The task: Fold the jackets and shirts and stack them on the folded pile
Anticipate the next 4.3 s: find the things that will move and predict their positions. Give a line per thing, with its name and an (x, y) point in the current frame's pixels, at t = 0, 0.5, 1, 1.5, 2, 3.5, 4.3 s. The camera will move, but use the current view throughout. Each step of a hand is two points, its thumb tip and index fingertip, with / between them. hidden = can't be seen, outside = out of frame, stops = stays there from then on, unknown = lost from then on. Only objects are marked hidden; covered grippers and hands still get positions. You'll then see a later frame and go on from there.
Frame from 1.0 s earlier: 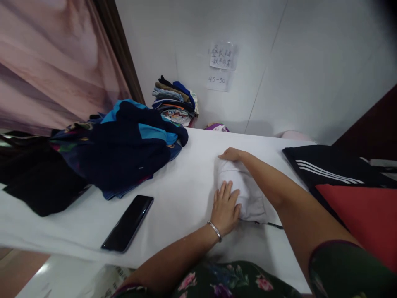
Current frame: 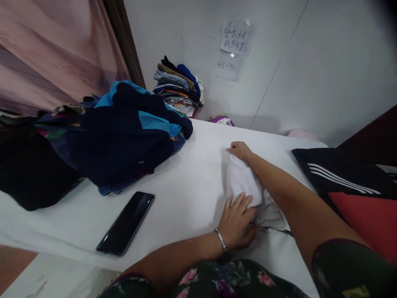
light grey garment with black trim: (248, 189) (256, 191) (260, 194) (256, 193) (261, 193) (261, 194) (252, 194)
left hand: (256, 229)/(258, 211) (249, 221)/(253, 212) (256, 193)/(256, 183) (255, 193)/(254, 178) (236, 222)/(237, 196) (245, 171)/(239, 163) (254, 177)/(249, 169)
right hand: (226, 151)/(231, 154) (251, 161)/(254, 165) (260, 159)/(257, 157) (257, 182)/(254, 173) (279, 233)/(273, 211) (236, 241)/(229, 214) (259, 182)/(260, 173)

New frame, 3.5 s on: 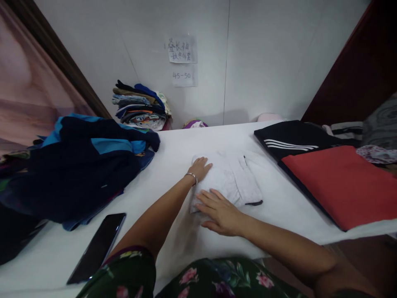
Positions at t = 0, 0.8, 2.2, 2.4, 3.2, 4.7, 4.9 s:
light grey garment with black trim: (225, 180) (221, 183) (218, 182) (214, 182) (210, 183) stops
left hand: (211, 164)/(207, 160) (218, 167)/(215, 162) (198, 186)/(189, 173) (193, 188)/(189, 176) (192, 191)/(190, 186) (175, 207)/(183, 192) (184, 170)/(187, 167)
right hand: (203, 228)/(195, 206) (224, 170)/(227, 162) (241, 185)/(247, 172) (239, 188)/(244, 174) (212, 173)/(215, 164) stops

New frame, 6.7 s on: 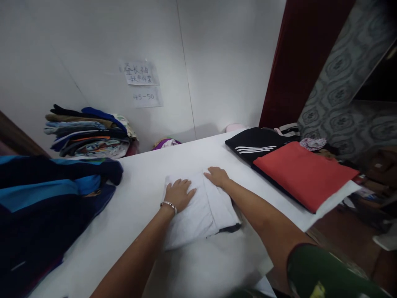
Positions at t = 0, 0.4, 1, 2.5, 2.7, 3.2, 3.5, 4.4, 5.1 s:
light grey garment with black trim: (198, 207) (198, 207) (195, 209) (201, 215) (199, 211) (211, 205) (257, 179) (304, 157) (308, 157)
left hand: (194, 189)/(192, 183) (187, 186)/(186, 181) (174, 206)/(162, 200) (177, 210)/(176, 212) unknown
right hand: (203, 173)/(206, 172) (207, 173)/(208, 171) (215, 178)/(217, 170) unknown

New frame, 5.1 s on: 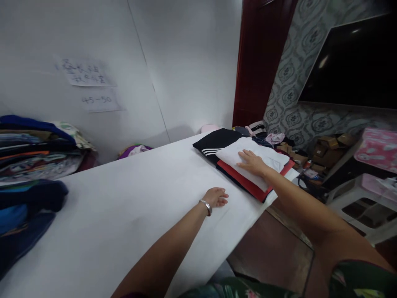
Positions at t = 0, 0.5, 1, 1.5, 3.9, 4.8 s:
light grey garment with black trim: (251, 157) (228, 179) (164, 198) stops
navy jacket with light blue sleeves: (25, 219) (25, 219) (25, 219) outside (155, 226) (122, 251)
left hand: (226, 188)/(225, 191) (190, 209)/(191, 212) (81, 257)/(86, 255) outside (110, 219)/(116, 210) outside/(66, 297)
right hand: (237, 164)/(238, 154) (237, 167)/(239, 155) (201, 206)/(192, 195) (147, 255)/(131, 251) (197, 174)/(188, 178) (187, 196)/(190, 199)

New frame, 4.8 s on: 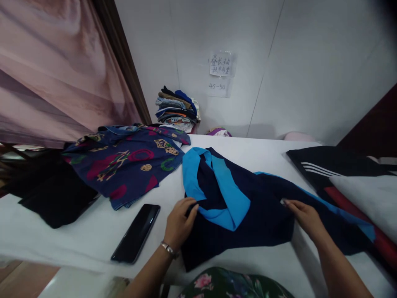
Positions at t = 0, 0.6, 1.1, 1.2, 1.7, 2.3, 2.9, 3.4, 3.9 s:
navy jacket with light blue sleeves: (248, 207) (242, 208) (249, 219) (253, 222) (252, 223) (251, 222) (259, 212) (264, 138) (251, 222)
left hand: (198, 207)/(199, 203) (200, 199)/(194, 203) (200, 195)/(200, 192) (200, 193)/(200, 189) (198, 199)/(193, 200) (208, 200)/(202, 192) (220, 184)/(218, 175) (253, 1)/outside (215, 156)/(211, 144)
right hand: (287, 198)/(285, 202) (242, 169)/(243, 162) (340, 264)/(327, 250) (324, 244)/(314, 233) (239, 176)/(235, 173) (233, 181)/(225, 173) (249, 154)/(250, 153) (368, 68)/(363, 64) (308, 163)/(297, 161)

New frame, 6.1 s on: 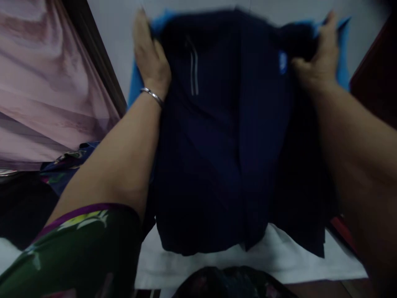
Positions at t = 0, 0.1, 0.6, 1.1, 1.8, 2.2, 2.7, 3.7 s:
navy jacket with light blue sleeves: (233, 141) (226, 169) (222, 195) (228, 193) (227, 205) (226, 205) (227, 205) (225, 202)
left hand: (162, 59)/(150, 43) (184, 110)/(176, 97) (186, 201)/(186, 195) (191, 215)/(192, 218) (173, 237)/(167, 227) (218, 261)/(225, 246) (229, 246)/(226, 246) (232, 245)/(232, 237)
right hand: (307, 71)/(294, 84) (271, 106)/(268, 109) (264, 204)/(260, 196) (292, 211)/(293, 201) (304, 234)/(301, 220) (256, 281)/(242, 255) (258, 236)/(249, 232) (257, 232)/(252, 235)

